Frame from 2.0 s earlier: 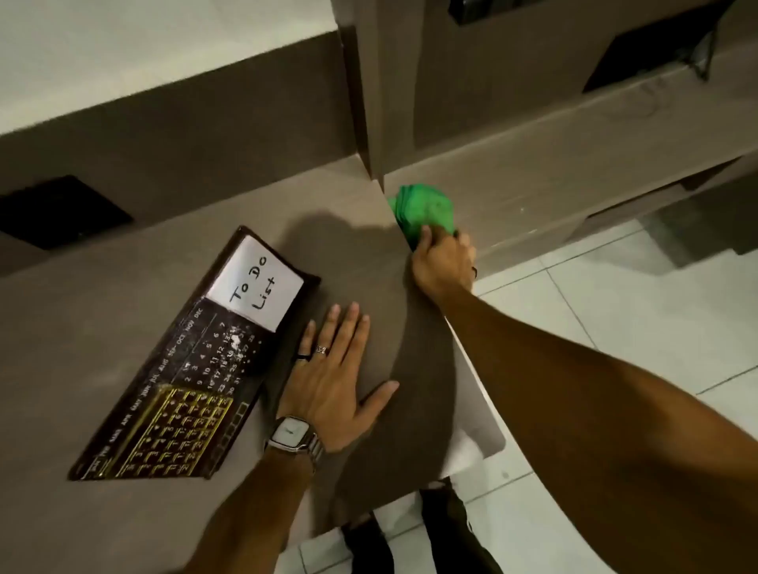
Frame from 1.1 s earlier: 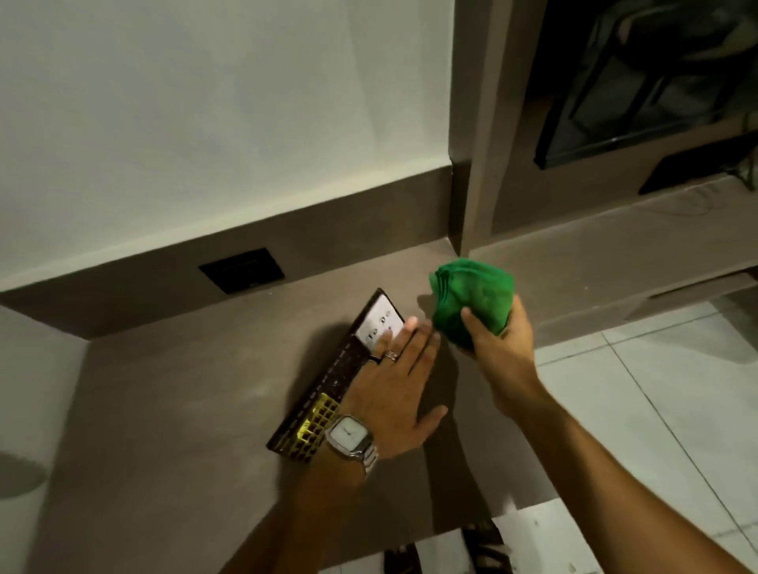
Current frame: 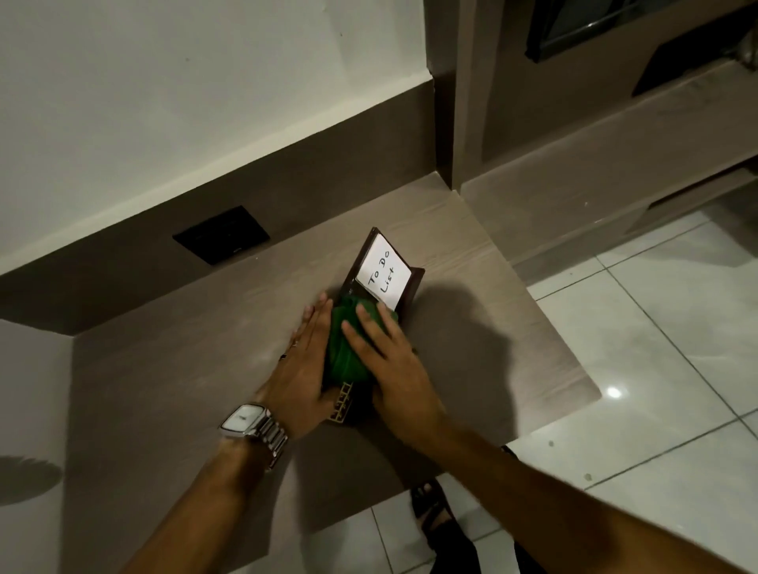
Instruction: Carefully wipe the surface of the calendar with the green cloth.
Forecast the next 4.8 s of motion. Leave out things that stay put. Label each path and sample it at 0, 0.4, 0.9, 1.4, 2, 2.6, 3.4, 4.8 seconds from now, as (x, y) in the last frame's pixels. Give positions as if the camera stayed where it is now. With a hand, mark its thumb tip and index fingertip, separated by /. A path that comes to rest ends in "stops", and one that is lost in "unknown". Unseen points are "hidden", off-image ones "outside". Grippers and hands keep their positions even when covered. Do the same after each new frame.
green cloth: (352, 337) (367, 353) (412, 293) (410, 275) (418, 262) (397, 312) (364, 352) (375, 255)
right hand: (375, 374)/(348, 318) (394, 380)/(358, 332) (433, 306)/(410, 278) (424, 286)/(417, 261) (436, 272)/(426, 250) (420, 314)/(413, 283) (383, 378)/(345, 348) (403, 268)/(367, 232)

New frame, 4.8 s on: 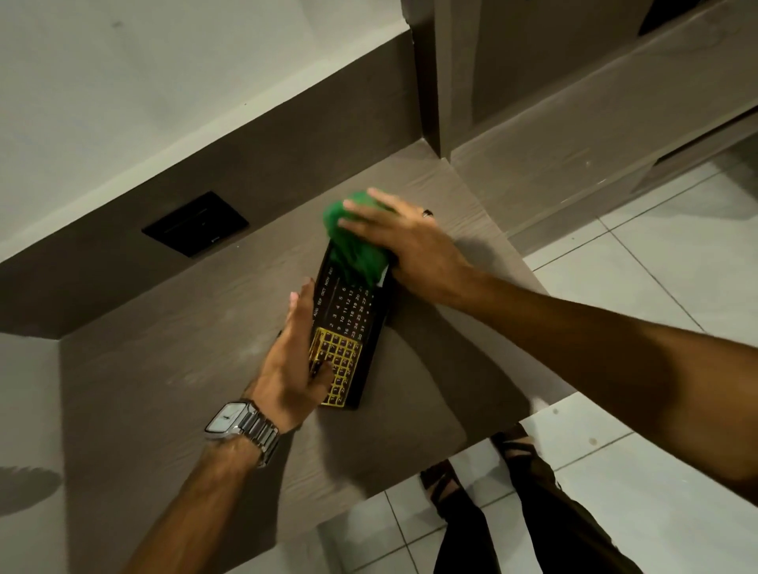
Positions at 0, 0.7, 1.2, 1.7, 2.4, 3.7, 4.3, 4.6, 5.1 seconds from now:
green cloth: (358, 237) (354, 340) (364, 366) (378, 337) (420, 239) (401, 288) (393, 315) (392, 330) (382, 320)
right hand: (389, 249)/(346, 211) (385, 367)/(338, 329) (396, 397)/(352, 368) (391, 367)/(365, 339) (454, 262)/(419, 215) (403, 280)/(408, 260) (392, 319)/(395, 298) (399, 325)/(388, 303) (384, 371)/(374, 336)

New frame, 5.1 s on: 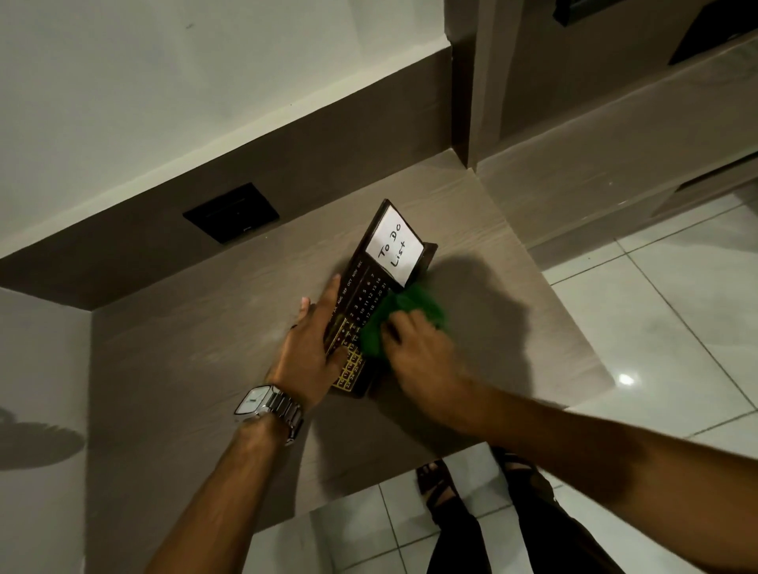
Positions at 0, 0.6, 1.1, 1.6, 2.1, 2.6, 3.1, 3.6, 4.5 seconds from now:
green cloth: (400, 317) (440, 245) (364, 395) (352, 333) (367, 297) (368, 277) (386, 314) (382, 282) (360, 388)
left hand: (346, 346)/(332, 270) (345, 347)/(331, 272) (347, 346)/(332, 272) (342, 377)/(340, 298) (327, 369)/(335, 288) (331, 367)/(331, 286) (332, 363)/(327, 279) stops
right hand: (399, 365)/(392, 331) (450, 268)/(437, 234) (393, 402)/(359, 366) (372, 371)/(339, 330) (400, 333)/(371, 276) (401, 295)/(355, 270) (410, 344)/(380, 295) (411, 316)/(377, 269) (396, 425)/(349, 401)

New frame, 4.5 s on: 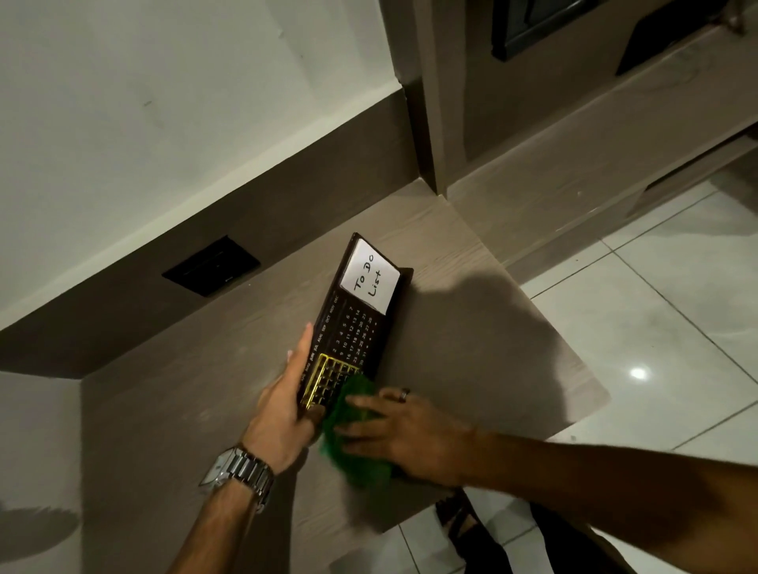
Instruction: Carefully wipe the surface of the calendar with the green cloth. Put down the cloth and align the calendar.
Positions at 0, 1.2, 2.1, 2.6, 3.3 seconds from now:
green cloth: (354, 432) (494, 221) stops
brown desk calendar with To Do List note: (351, 333) (341, 337) (341, 337) (329, 347) (294, 333)
left hand: (318, 411)/(305, 323) (492, 343)/(460, 296) (433, 315)/(419, 279) (264, 374)/(262, 363) (196, 349)/(192, 358)
right hand: (395, 466)/(343, 447) (526, 235)/(506, 200) (403, 241)/(377, 214) (364, 251)/(356, 249) (352, 257)/(350, 266)

